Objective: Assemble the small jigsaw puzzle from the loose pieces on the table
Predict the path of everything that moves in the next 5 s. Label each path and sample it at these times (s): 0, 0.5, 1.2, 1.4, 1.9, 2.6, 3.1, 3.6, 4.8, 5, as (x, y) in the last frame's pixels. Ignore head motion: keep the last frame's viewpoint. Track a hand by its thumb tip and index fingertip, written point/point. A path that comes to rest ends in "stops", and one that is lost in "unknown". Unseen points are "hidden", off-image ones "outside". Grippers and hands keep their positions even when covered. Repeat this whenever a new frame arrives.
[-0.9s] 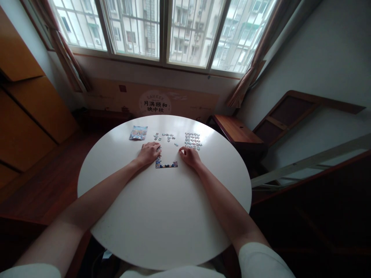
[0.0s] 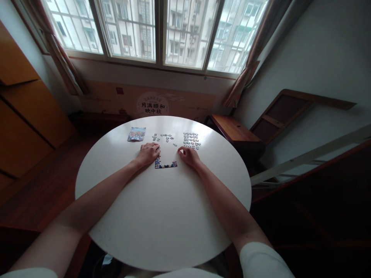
small jigsaw piece: (168, 141) (168, 141) (168, 141) (168, 141) (168, 141) (167, 141) (167, 142) (170, 150) (174, 152) (174, 152)
right hand: (180, 153)/(178, 152) (180, 153)/(178, 152) (180, 153)/(178, 152) (180, 153)/(178, 152) (180, 152)/(177, 153) (169, 146)/(166, 142) (165, 150)/(164, 144) (173, 151)/(168, 150) (173, 153)/(174, 152) (173, 154)/(174, 152)

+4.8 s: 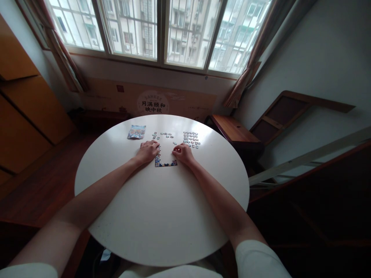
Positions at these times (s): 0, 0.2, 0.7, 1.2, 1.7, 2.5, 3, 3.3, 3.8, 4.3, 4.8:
small jigsaw piece: (173, 151) (174, 151) (177, 148) (174, 152) (172, 155) stops
right hand: (173, 151)/(173, 151) (173, 152)/(174, 150) (176, 148)/(177, 147) (175, 151)/(176, 151) (176, 156)/(174, 155) (176, 158)/(174, 157) stops

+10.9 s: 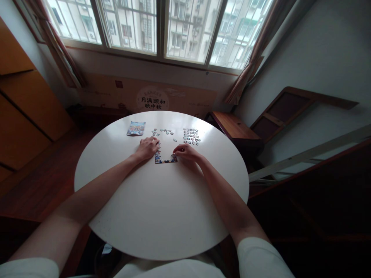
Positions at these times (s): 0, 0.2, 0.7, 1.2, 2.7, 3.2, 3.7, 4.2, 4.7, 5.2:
right hand: (176, 153)/(173, 154) (177, 153)/(173, 154) (177, 154)/(173, 155) (177, 154)/(173, 155) (172, 160)/(172, 155) (163, 160)/(163, 157) (158, 166)/(156, 166) stops

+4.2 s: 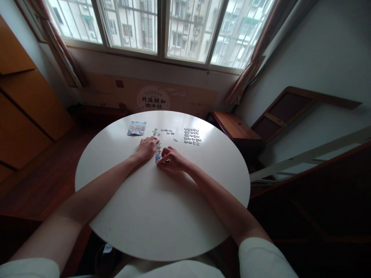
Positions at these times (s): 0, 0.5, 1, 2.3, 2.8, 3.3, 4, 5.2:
left hand: (157, 144)/(160, 142) (159, 144)/(160, 142) (159, 145)/(161, 143) (162, 152)/(157, 149) unknown
right hand: (159, 166)/(157, 165) (159, 166)/(157, 165) (159, 166)/(157, 165) (159, 165)/(157, 164) (159, 165)/(157, 165) (159, 165)/(157, 164) (159, 166)/(157, 164) (176, 162)/(179, 159)

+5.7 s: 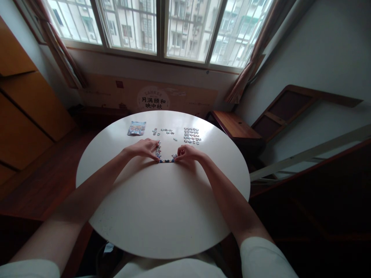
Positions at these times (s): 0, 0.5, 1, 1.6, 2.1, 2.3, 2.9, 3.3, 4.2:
small jigsaw piece: (172, 133) (172, 133) (172, 133) (172, 133) (172, 133) (172, 133) (168, 139) (170, 146) (174, 147)
left hand: (158, 160)/(159, 147) (158, 161)/(159, 148) (159, 161)/(159, 146) (160, 161)/(160, 146) (159, 161)/(161, 140) (160, 162)/(161, 139) (160, 161)/(162, 142) stops
right hand: (175, 161)/(179, 158) (175, 161)/(179, 158) (175, 161)/(179, 158) (176, 148)/(178, 149) (172, 138)/(173, 131) (168, 139)/(170, 131) (169, 145)/(166, 139) (173, 148)/(168, 147) (176, 147)/(173, 146)

